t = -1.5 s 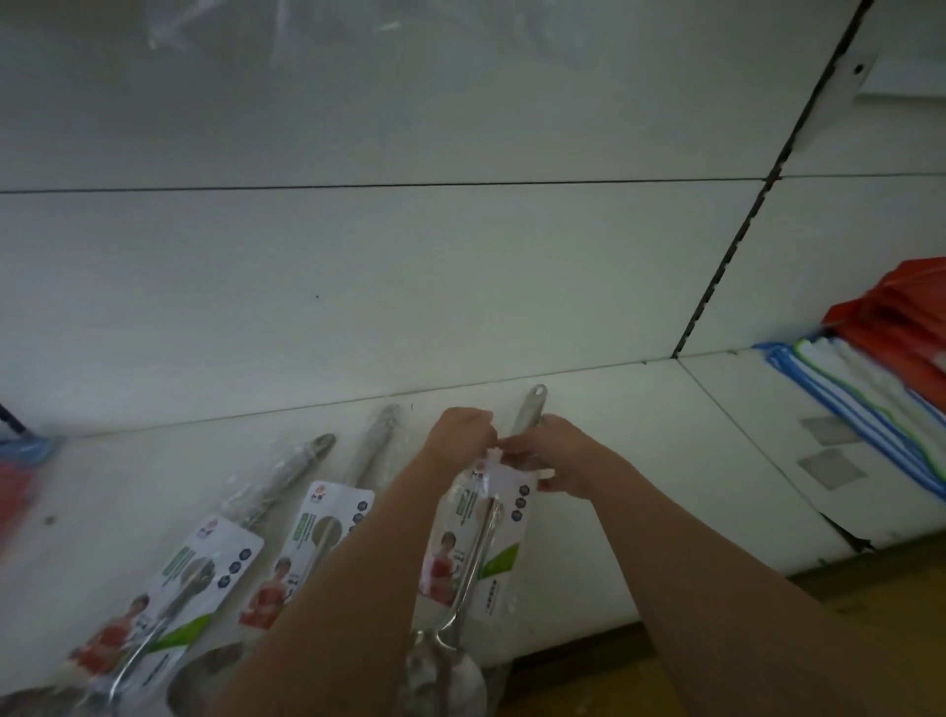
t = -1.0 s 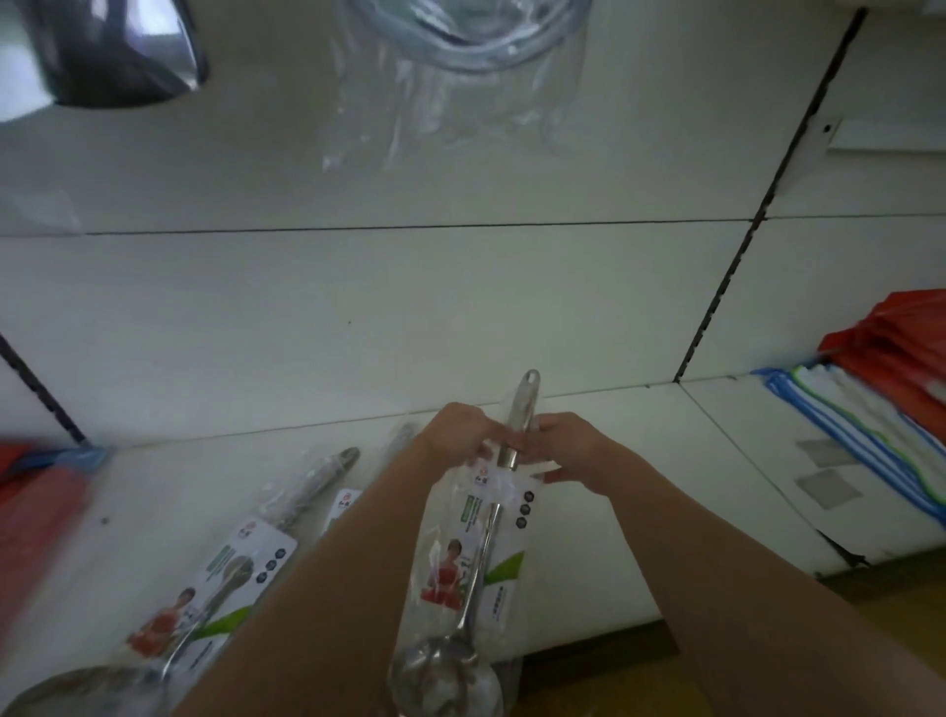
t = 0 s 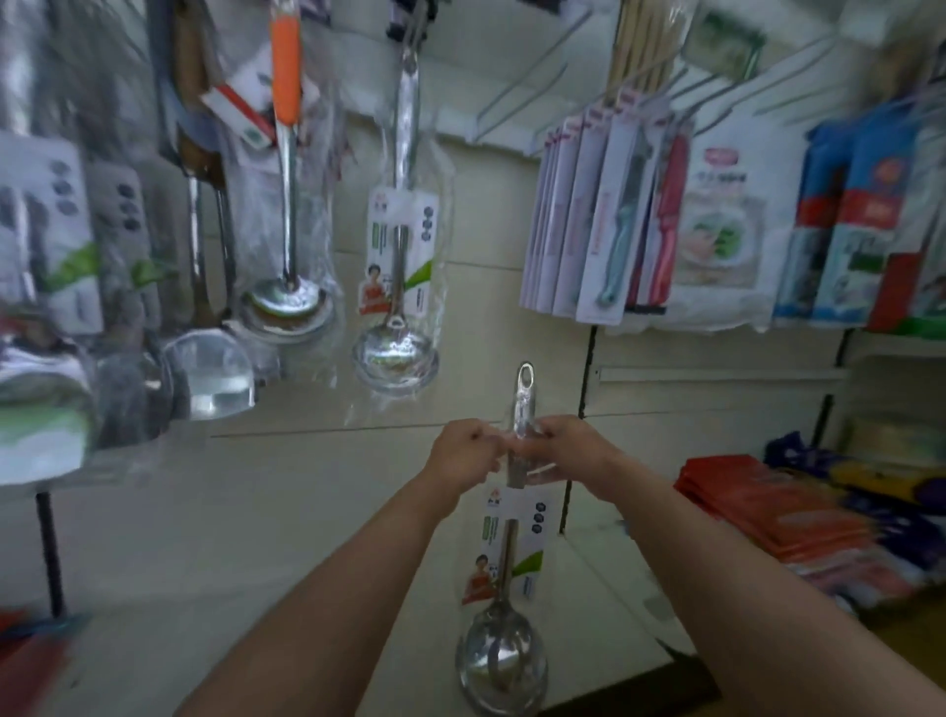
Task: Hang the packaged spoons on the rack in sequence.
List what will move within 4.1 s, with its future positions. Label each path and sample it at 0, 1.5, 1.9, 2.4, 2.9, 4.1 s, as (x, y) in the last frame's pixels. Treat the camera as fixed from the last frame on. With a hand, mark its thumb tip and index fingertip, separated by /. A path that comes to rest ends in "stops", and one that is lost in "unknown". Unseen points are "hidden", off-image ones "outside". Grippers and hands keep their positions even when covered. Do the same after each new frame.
packaged steel spoon with white card: (510, 540) (398, 237) (402, 231) (409, 239) (392, 249) (394, 251)
left hand: (511, 438)/(510, 450) (383, 97)/(388, 90) (385, 72)/(390, 69) (391, 96)/(403, 68) (403, 100)/(405, 89) (401, 487)/(411, 483)
right hand: (512, 446)/(511, 449) (402, 116)/(418, 99) (406, 102)/(419, 94) (412, 120)/(418, 115) (413, 144)/(417, 135) (420, 490)/(435, 476)

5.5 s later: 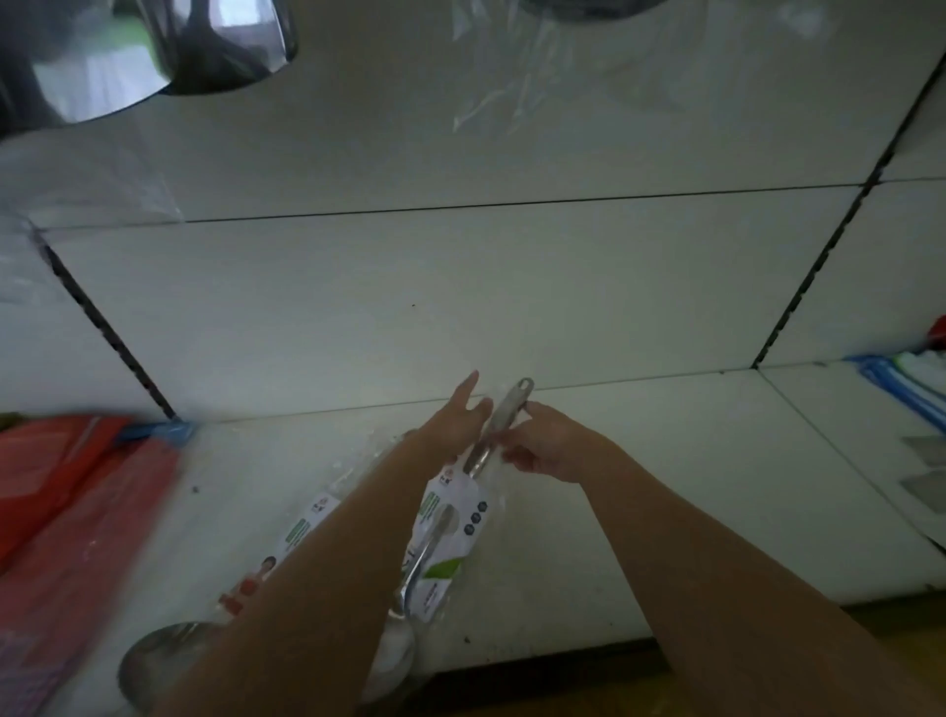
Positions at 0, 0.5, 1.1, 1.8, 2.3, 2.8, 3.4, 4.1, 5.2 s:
packaged steel spoon with white card: (440, 532) (512, 518) outside hidden hidden hidden hidden hidden outside
left hand: (493, 395)/(478, 370) (559, 386)/(564, 400) (939, 276)/(928, 283) unknown
right hand: (493, 442)/(487, 425) (568, 400)/(564, 401) outside unknown

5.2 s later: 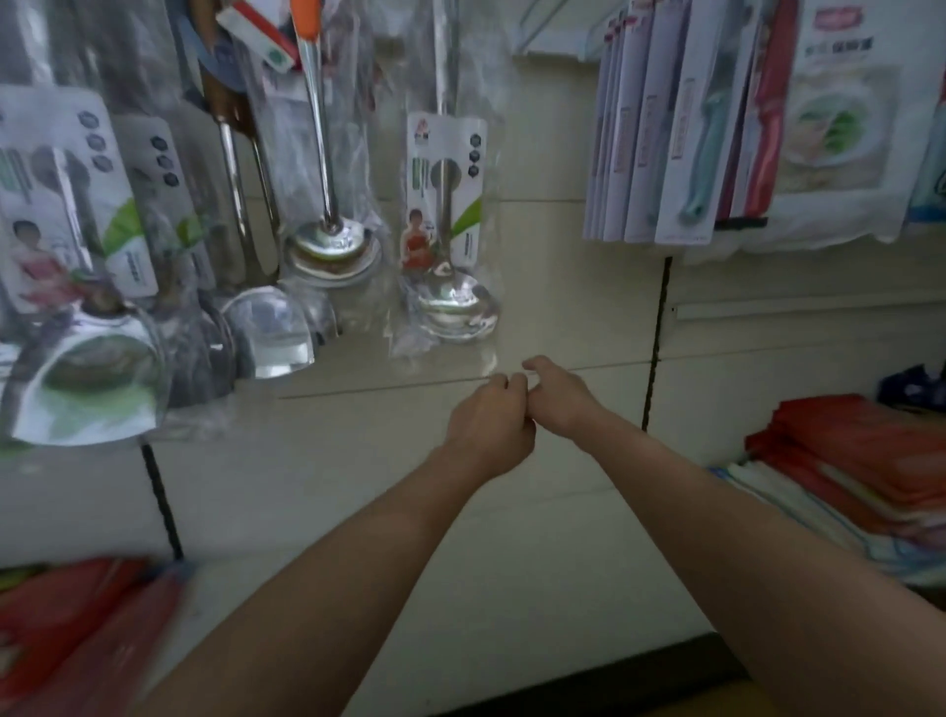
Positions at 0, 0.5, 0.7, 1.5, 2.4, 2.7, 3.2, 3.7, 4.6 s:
packaged steel spoon with white card: hidden hidden hidden (330, 649) (462, 580) (453, 567) (385, 545) (434, 543) (536, 525)
left hand: (523, 411)/(517, 388) (473, 473)/(471, 455) (432, 510)/(429, 502) (365, 597)/(355, 549) (492, 493)/(480, 461) (472, 477)/(468, 461) (372, 454)/(377, 449) (434, 443)/(438, 459) (545, 436)/(547, 430)
right hand: (524, 393)/(525, 361) (470, 472)/(473, 458) (429, 483)/(442, 472) (430, 539)/(439, 545) (489, 489)/(493, 490) (485, 481)/(481, 476) (391, 455)/(388, 446) (442, 455)/(439, 454) (557, 451)/(547, 443)

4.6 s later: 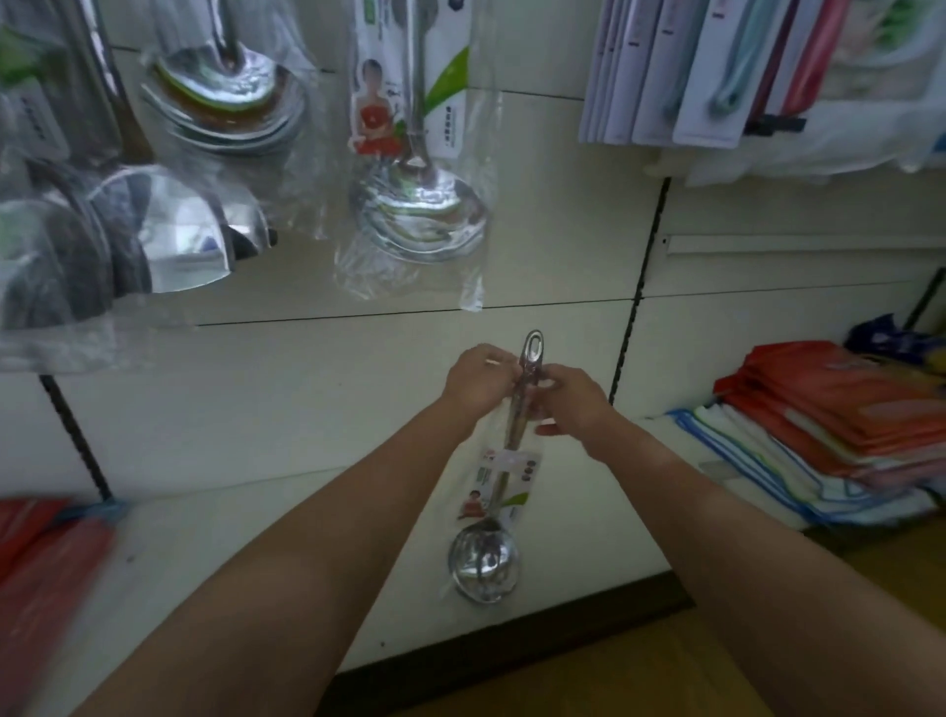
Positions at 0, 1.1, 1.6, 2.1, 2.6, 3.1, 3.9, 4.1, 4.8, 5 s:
packaged steel spoon with white card: (504, 470) (567, 375) (520, 238) outside outside outside outside outside outside outside
left hand: (520, 375)/(522, 368) (562, 184)/(587, 149) outside outside outside outside outside outside (429, 23)/(453, 19) (478, 47)/(511, 56)
right hand: (532, 392)/(521, 383) (608, 170)/(577, 180) outside outside outside outside outside (473, 0)/outside (502, 156)/(530, 158) (494, 164)/(518, 167)

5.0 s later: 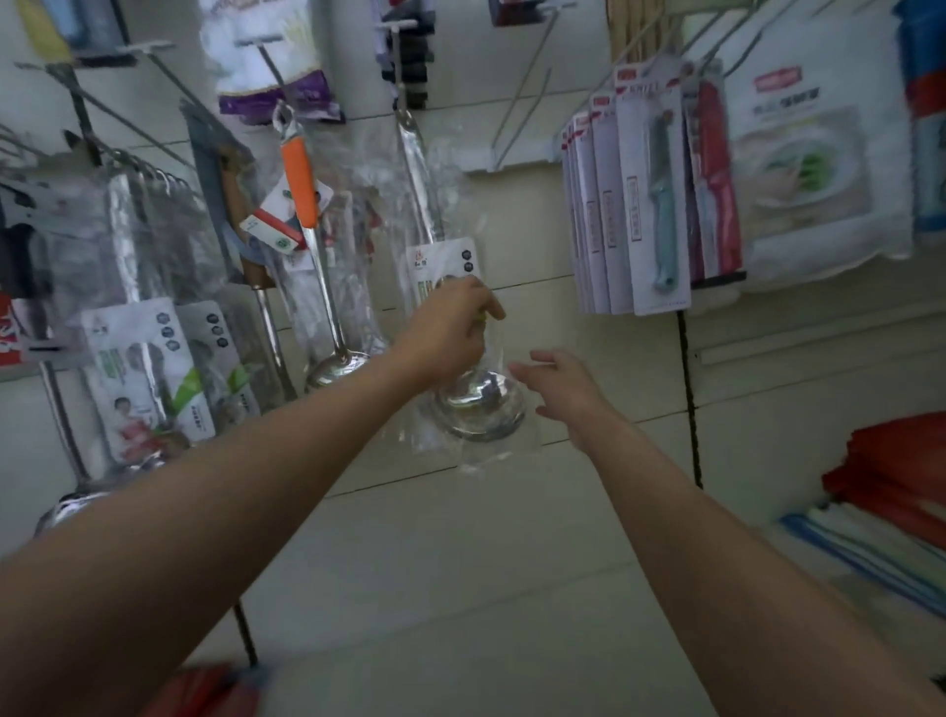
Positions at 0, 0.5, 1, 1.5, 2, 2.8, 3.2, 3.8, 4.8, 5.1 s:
packaged steel spoon with white card: (443, 281) (438, 287) (399, 293) (403, 290) (401, 286) (391, 287) (393, 289) (398, 291) (442, 287) (442, 287)
left hand: (477, 311)/(499, 306) (516, 350)/(525, 362) (475, 346)/(486, 358) (459, 333)/(506, 335) (430, 345)/(452, 362) (455, 358)/(502, 356) (459, 355)/(483, 356) (459, 358)/(485, 356) (358, 371)/(383, 340) (321, 354)/(352, 323)
right hand: (505, 364)/(528, 354) (503, 370)/(504, 370) (494, 385)/(479, 372) (513, 386)/(484, 380) (526, 402)/(508, 377) (513, 404)/(513, 386) (518, 432)/(496, 393) (526, 425)/(500, 393) (450, 398)/(441, 375) (423, 380)/(408, 354)

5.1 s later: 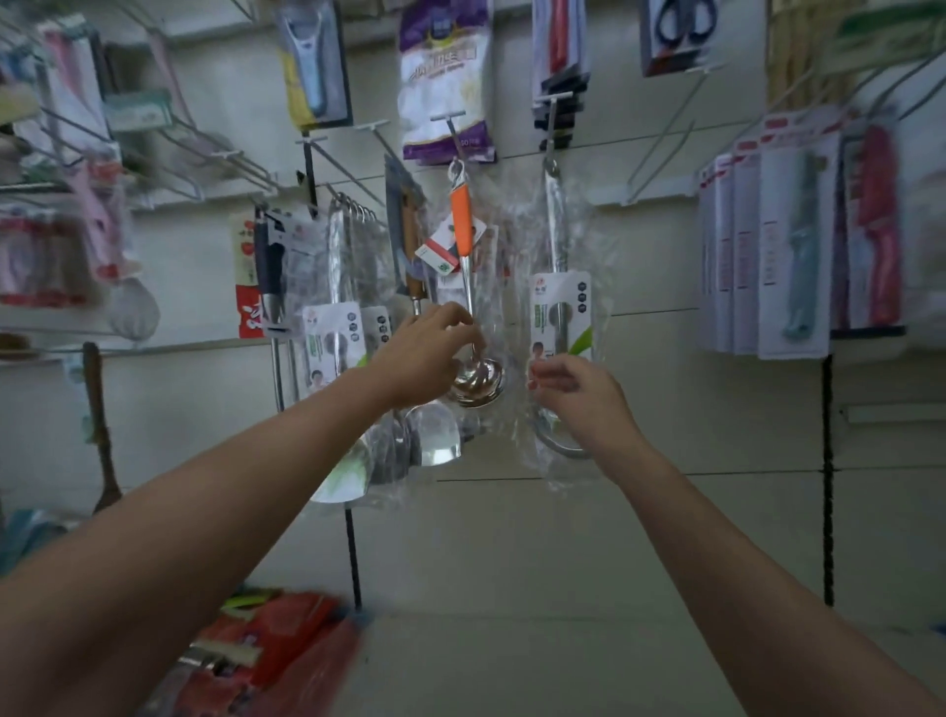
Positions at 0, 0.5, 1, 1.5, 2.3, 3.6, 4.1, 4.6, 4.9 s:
orange-handled steel ladle: (467, 284) (463, 283) (454, 282) (440, 283) (453, 278) (454, 281) (449, 281) (467, 286) (460, 283)
left hand: (459, 358)/(486, 336) (486, 398)/(452, 349) (469, 411)/(440, 354) (439, 398)/(426, 347) (478, 339)/(482, 337) (488, 344)/(496, 342) (487, 346)/(499, 342) (437, 305)/(475, 298) (449, 325)/(434, 295)
right hand: (538, 391)/(528, 367) (496, 392)/(498, 361) (499, 383)/(494, 356) (511, 396)/(505, 363) (527, 392)/(515, 354) (526, 389)/(519, 342) (541, 381)/(530, 335) (517, 386)/(498, 346) (498, 351)/(498, 339)

